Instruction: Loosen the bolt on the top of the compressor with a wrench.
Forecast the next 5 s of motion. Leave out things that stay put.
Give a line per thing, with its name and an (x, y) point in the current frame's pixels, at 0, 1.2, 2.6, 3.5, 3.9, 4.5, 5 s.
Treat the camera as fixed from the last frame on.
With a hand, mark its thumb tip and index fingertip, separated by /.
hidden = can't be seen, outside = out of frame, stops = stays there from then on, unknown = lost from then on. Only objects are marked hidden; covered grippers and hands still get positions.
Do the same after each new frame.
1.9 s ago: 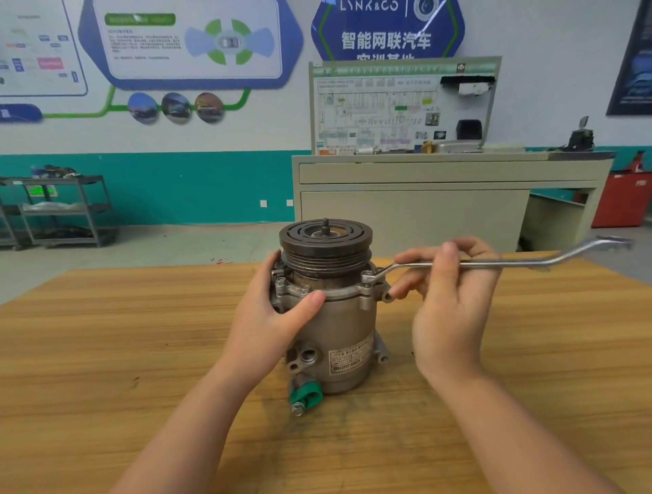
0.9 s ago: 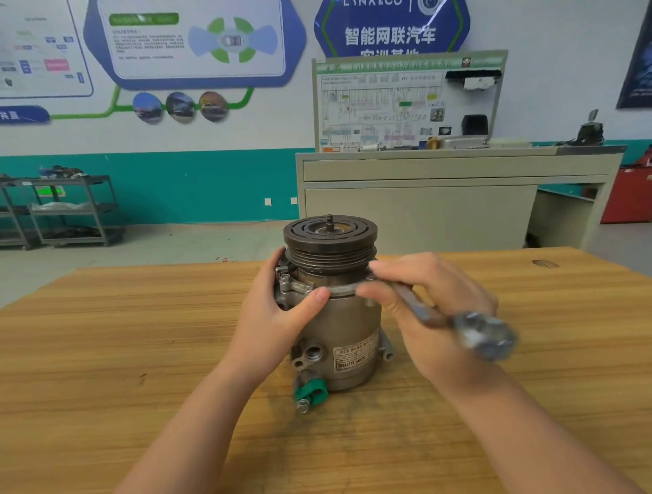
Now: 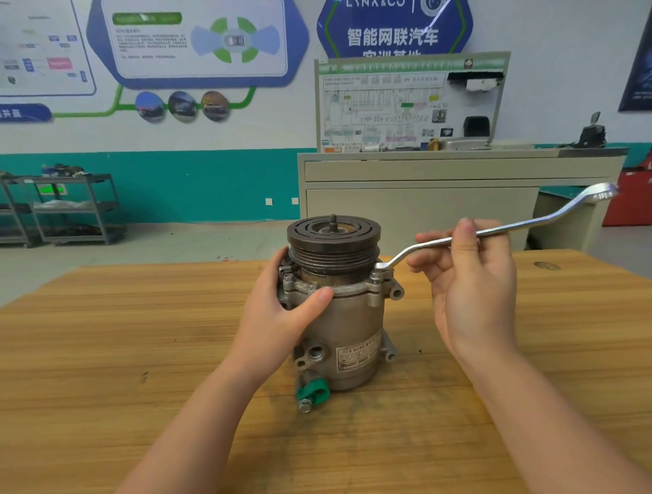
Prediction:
silver offset ring wrench: (487, 232) (396, 316) (493, 237) (457, 249) (427, 243) (487, 235) (392, 319)
right hand: (464, 220)/(451, 227) (356, 281)/(365, 277) (437, 219)/(434, 233) (439, 236)/(437, 237) (423, 230)/(411, 234) (449, 214)/(451, 231) (356, 275)/(366, 276)

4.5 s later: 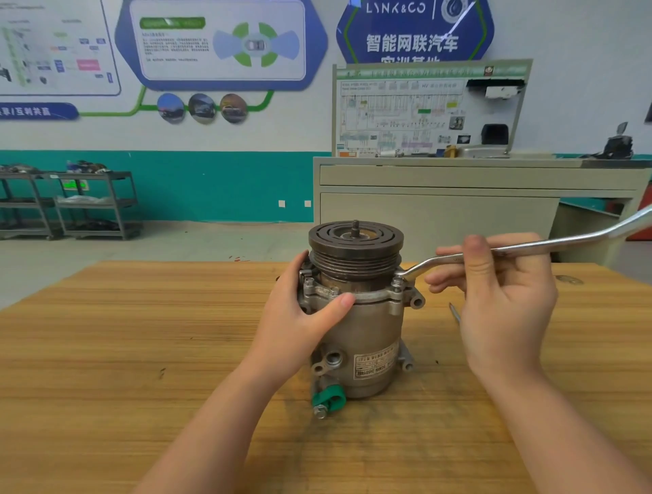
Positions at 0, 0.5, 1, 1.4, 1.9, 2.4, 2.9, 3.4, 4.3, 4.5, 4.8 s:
silver offset ring wrench: (520, 249) (416, 330) (467, 256) (508, 246) (468, 338) (494, 255) (531, 260) (501, 268) (505, 297) (461, 316) (413, 324)
right hand: (479, 225)/(481, 243) (380, 283)/(389, 284) (464, 242)/(455, 245) (483, 232)/(473, 240) (422, 283)/(408, 285) (490, 234)/(472, 242) (477, 234)/(469, 250) (485, 248)/(471, 254) (430, 259)/(427, 261) (412, 269)/(407, 276) (378, 296)/(400, 278)

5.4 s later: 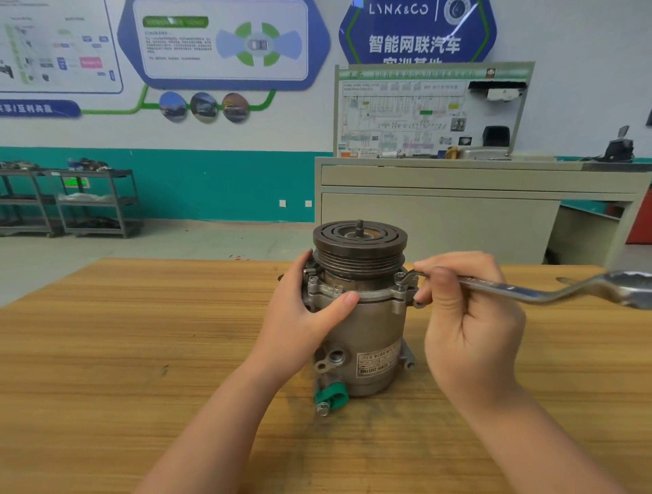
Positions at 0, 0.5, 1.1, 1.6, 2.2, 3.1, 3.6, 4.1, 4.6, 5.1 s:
silver offset ring wrench: (504, 290) (453, 250) (459, 243) (464, 240) (522, 253) (468, 249) (534, 251) (465, 252) (530, 242) (540, 284)
left hand: (358, 296)/(325, 244) (362, 291)/(313, 237) (404, 286)/(397, 240) (412, 281)/(407, 248) (408, 283)/(364, 228) (409, 292)/(367, 233) stops
right hand: (449, 261)/(423, 264) (441, 241)/(433, 244) (450, 230)/(438, 239) (463, 225)/(447, 234) (440, 243)/(435, 251) (458, 228)/(450, 236) (463, 235)/(462, 247) (463, 238)/(454, 242) (485, 228)/(481, 237) (498, 254)/(487, 255)

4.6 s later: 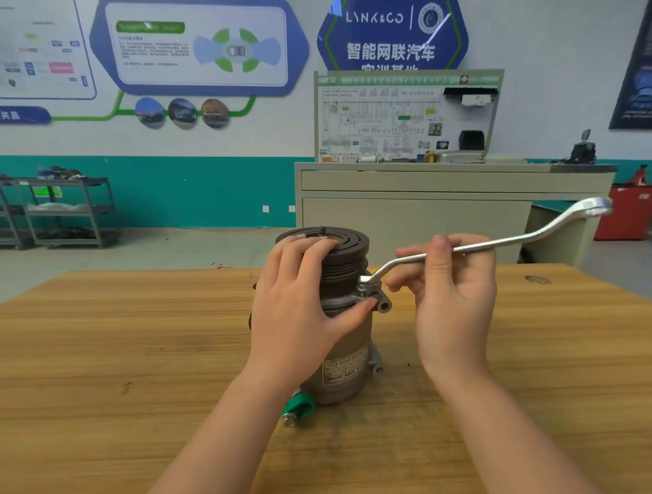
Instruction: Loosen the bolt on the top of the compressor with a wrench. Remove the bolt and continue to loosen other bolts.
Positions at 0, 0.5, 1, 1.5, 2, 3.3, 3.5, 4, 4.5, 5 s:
silver offset ring wrench: (481, 245) (489, 287) (493, 245) (359, 341) (436, 262) (442, 252) (447, 249) (453, 244) (462, 254) (462, 260)
small dark hex bolt: (365, 286) (365, 286) (364, 287) (365, 286) (365, 286) (363, 284) (364, 283) (367, 283) (374, 285) (381, 222)
left hand: (370, 295)/(330, 242) (368, 297)/(331, 242) (368, 297)/(331, 241) (350, 296)/(330, 241) (364, 292)/(330, 242) (363, 284)/(333, 238) (362, 283)/(343, 242) (367, 286)/(372, 275) (366, 289)/(385, 274) (363, 226)/(381, 226)
right hand: (439, 233)/(435, 242) (451, 258)/(439, 260) (462, 227)/(455, 236) (339, 299)/(352, 287) (434, 248)/(423, 255) (430, 235)/(420, 241) (430, 234)/(425, 233) (434, 228)/(429, 234) (458, 237)/(454, 243) (455, 241)/(444, 246)

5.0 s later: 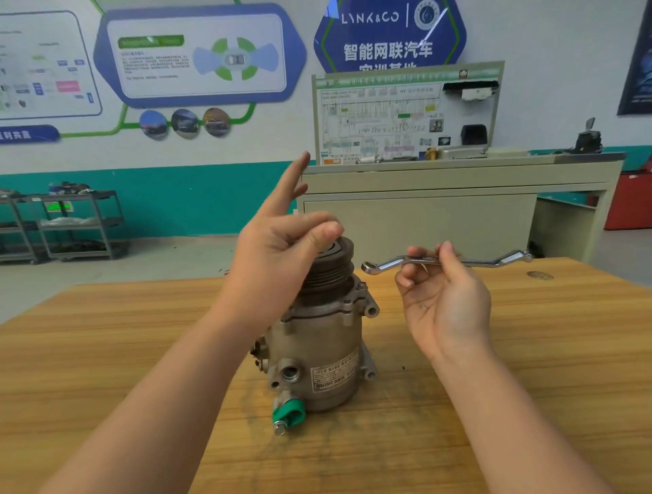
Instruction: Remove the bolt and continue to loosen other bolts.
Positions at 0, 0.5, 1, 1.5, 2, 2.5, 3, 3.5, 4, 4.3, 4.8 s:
silver offset ring wrench: (446, 262) (428, 275) (421, 282) (456, 266) (434, 296) (467, 290) (450, 259) (414, 342) (467, 280) (446, 291) (439, 330)
metal compressor with pulley: (314, 326) (314, 326) (314, 326) (314, 326) (313, 327) (310, 327) (310, 332) (297, 335) stops
small dark hex bolt: (337, 233) (165, 339) (130, 372) (58, 422) stops
left hand: (341, 232)/(358, 232) (164, 325)/(172, 319) (127, 360)/(134, 358) (233, 295)/(199, 267) (363, 300)/(251, 269) (338, 320)/(273, 253) (308, 324)/(269, 259) (327, 324)/(251, 276) stops
right hand: (440, 242)/(427, 248) (423, 256)/(412, 264) (416, 264)/(405, 269) (440, 251)/(434, 257) (391, 269)/(374, 273) (430, 259)/(425, 263) (430, 235)/(421, 252) (354, 296)/(345, 292) (446, 256)/(440, 253) (393, 266)/(398, 268) (378, 289)/(360, 280)

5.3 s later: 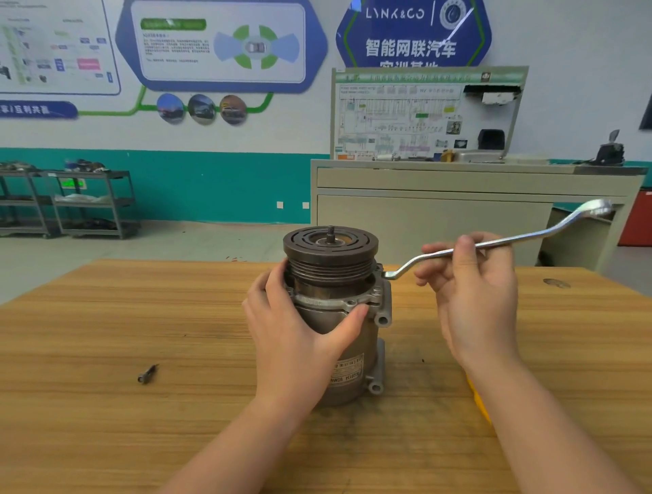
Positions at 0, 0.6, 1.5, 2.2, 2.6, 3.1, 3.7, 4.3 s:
silver offset ring wrench: (492, 243) (496, 309) (443, 322) (487, 251) (479, 297) (488, 278) (499, 263) (455, 263)
left hand: (364, 310)/(290, 257) (362, 310)/(289, 255) (363, 312)/(290, 255) (365, 311)/(291, 254) (361, 310)/(273, 257) stops
right hand: (463, 235)/(457, 238) (436, 269)/(410, 278) (395, 284)/(386, 284) (471, 238)/(461, 243) (414, 267)/(406, 263) (461, 257)/(460, 251) (454, 241)/(447, 254) (453, 248)/(439, 250)

